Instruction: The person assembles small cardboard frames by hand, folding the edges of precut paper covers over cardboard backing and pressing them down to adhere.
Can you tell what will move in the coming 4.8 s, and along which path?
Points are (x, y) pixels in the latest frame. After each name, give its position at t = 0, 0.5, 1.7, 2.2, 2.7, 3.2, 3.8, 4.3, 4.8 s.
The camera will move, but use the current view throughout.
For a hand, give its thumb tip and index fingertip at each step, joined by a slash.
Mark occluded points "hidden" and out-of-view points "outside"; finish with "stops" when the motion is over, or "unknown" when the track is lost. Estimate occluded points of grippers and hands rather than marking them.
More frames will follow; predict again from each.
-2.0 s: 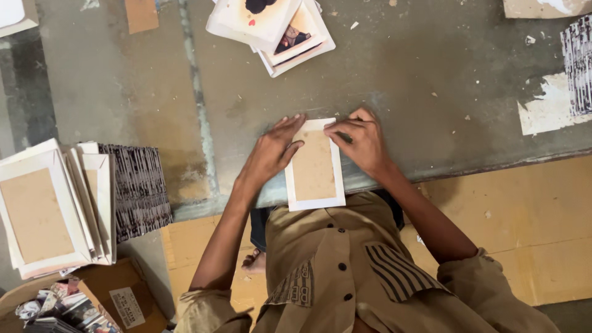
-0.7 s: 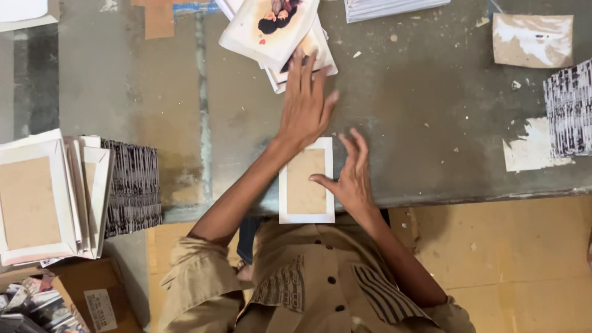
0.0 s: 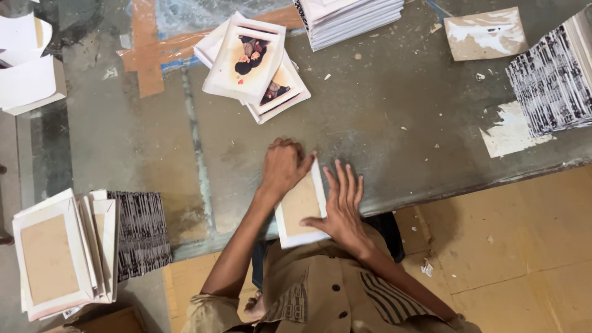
paper-covered cardboard frame with couple print: (300, 203) (321, 143) (318, 183) (316, 180) (320, 203) (321, 202) (318, 206) (314, 194) (320, 206)
left hand: (311, 151)/(300, 155) (271, 182)/(273, 164) (274, 165)/(283, 168) (284, 160)/(284, 155) (297, 187)/(297, 166) (297, 190)/(303, 178) (325, 140)/(311, 110) (352, 116)/(342, 84) (330, 176)/(318, 174)
right hand: (299, 226)/(328, 168) (360, 168)/(365, 146) (337, 153)/(330, 151) (326, 155)/(324, 146) (318, 179)/(317, 164) (314, 192)/(309, 171) (313, 197)/(316, 182) (313, 183)/(348, 141) (306, 236)/(337, 187)

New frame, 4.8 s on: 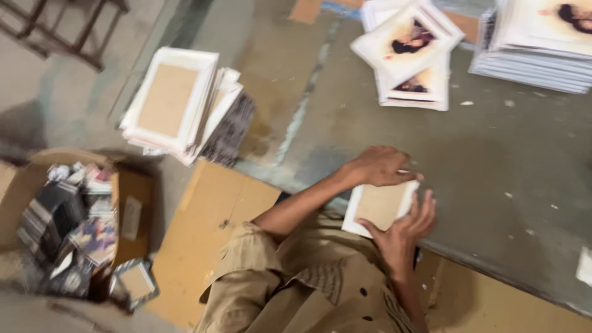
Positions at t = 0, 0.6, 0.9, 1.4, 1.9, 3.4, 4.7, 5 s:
paper-covered cardboard frame with couple print: (380, 203) (121, 79) (164, 115) stops
paper-covered cardboard frame with couple print: (408, 42) (408, 42) (408, 42) (407, 39) (438, 179) (388, 186) (394, 194) (398, 183)
left hand: (415, 183)/(400, 175) (166, 149)/(133, 114) (238, 150)/(205, 98) (412, 75)/(408, 64) (415, 155)/(422, 152) (349, 167)/(364, 154) (370, 187)/(401, 178) (371, 173)/(398, 156)
right hand: (359, 223)/(417, 197) (392, 195)/(433, 186) (394, 203)/(429, 192) (404, 205)/(425, 195) (451, 193)/(498, 138) (405, 199)/(439, 173) (406, 192)/(411, 175) (414, 179)/(412, 159)

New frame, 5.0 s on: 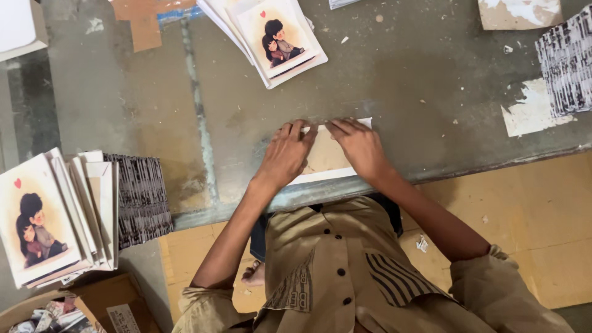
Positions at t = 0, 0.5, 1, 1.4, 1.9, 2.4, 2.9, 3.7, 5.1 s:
paper-covered cardboard frame with couple print: (326, 152) (325, 145) (325, 148) (331, 151) (329, 154) (326, 165) (326, 166) (328, 166) (311, 158)
left hand: (298, 155)/(313, 126) (257, 153)/(254, 126) (300, 145)/(299, 154) (296, 115)/(311, 120) (306, 115)/(308, 115) (289, 132)/(301, 120) (311, 147)/(313, 131) (345, 87)/(335, 52) (306, 206)/(307, 205)
right hand: (338, 139)/(328, 122) (368, 153)/(391, 114) (335, 170)/(386, 121) (365, 111)/(349, 118) (347, 108)/(340, 109) (341, 127)/(340, 117) (328, 164)/(327, 121) (327, 158)/(357, 109) (315, 158)/(337, 104)

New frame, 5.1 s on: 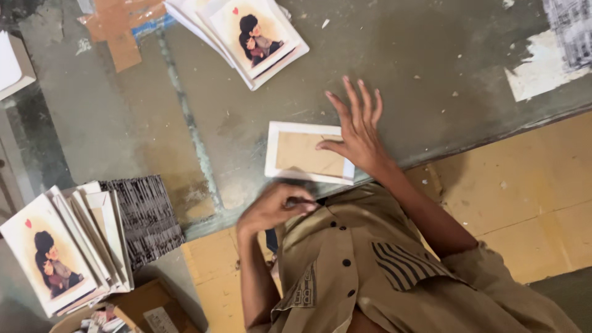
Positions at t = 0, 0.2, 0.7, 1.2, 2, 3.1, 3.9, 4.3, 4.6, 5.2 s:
paper-covered cardboard frame with couple print: (311, 153) (297, 143) (292, 142) (292, 141) (292, 142) (313, 143) (312, 147) (309, 148) (310, 149) (309, 160)
left hand: (309, 202)/(310, 201) (270, 153)/(282, 148) (279, 150)/(268, 108) (291, 151)/(262, 127) (273, 134)/(244, 123) (270, 115)/(288, 118) (273, 112)/(288, 118) (279, 113)/(288, 118) (278, 112)/(290, 124) (282, 132)/(286, 120)
right hand: (315, 152)/(331, 94) (304, 144)/(311, 88) (307, 137)/(320, 85) (303, 140)/(321, 87) (307, 135)/(322, 88) (345, 94)/(332, 102) (330, 98)/(326, 103) (326, 107)/(325, 108) (325, 107)/(325, 110) (325, 127)/(321, 119)

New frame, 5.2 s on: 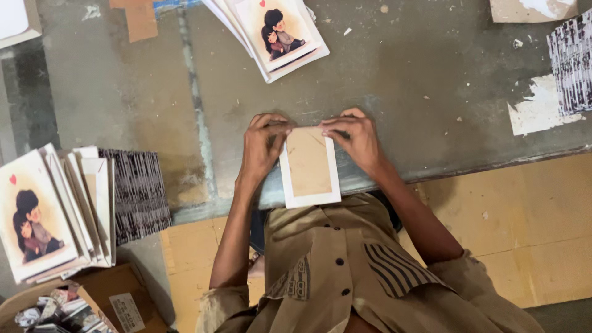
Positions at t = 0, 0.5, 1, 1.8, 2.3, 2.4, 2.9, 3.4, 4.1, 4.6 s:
paper-covered cardboard frame with couple print: (309, 166) (308, 165) (309, 164) (313, 165) (312, 172) (313, 169) (307, 167) outside (17, 225) (17, 225)
paper-covered cardboard frame with couple print: (278, 30) (278, 30) (278, 30) (278, 30) (278, 30) (278, 30) (278, 30) (278, 30) (278, 30) (268, 39)
left hand: (284, 136)/(290, 124) (294, 150)/(303, 133) (292, 126)/(301, 134) (328, 72)/(311, 36) (357, 109)/(352, 101) (331, 86)/(333, 86) (330, 132)/(310, 125) outside (188, 137)/(173, 121) (291, 69)/(295, 46)
right hand: (327, 134)/(324, 127) (314, 165)/(312, 121) (312, 165)/(309, 131) (311, 165)/(348, 109) (322, 167)/(357, 124) (338, 163)/(356, 128) (305, 187)/(351, 129) (322, 166)/(352, 134) (325, 174)/(343, 146) (326, 175)/(332, 153)

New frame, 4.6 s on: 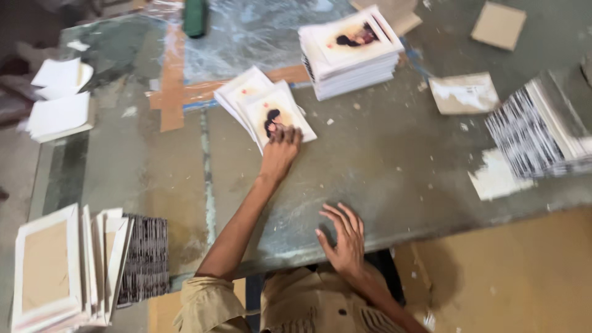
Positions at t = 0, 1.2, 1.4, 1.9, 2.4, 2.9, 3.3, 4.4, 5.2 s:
paper-covered cardboard frame with couple print: (278, 118) (319, 204) (312, 196) (307, 196) (315, 203) (319, 211) (326, 215) (320, 208) (318, 199)
left hand: (294, 141)/(298, 124) (295, 198)/(312, 176) (301, 183)/(307, 167) (269, 203)/(271, 176) (308, 180)/(302, 166) (273, 179)/(271, 172) (308, 205)/(300, 190) (248, 215)/(253, 190) (298, 182)/(304, 179)
right hand: (320, 229)/(326, 209) (339, 188)/(335, 176) (337, 181)/(328, 167) (329, 198)/(338, 167) (302, 225)/(345, 173) (340, 211)/(337, 204) (324, 211)/(322, 198) (368, 208)/(381, 175) (342, 171)/(339, 163)

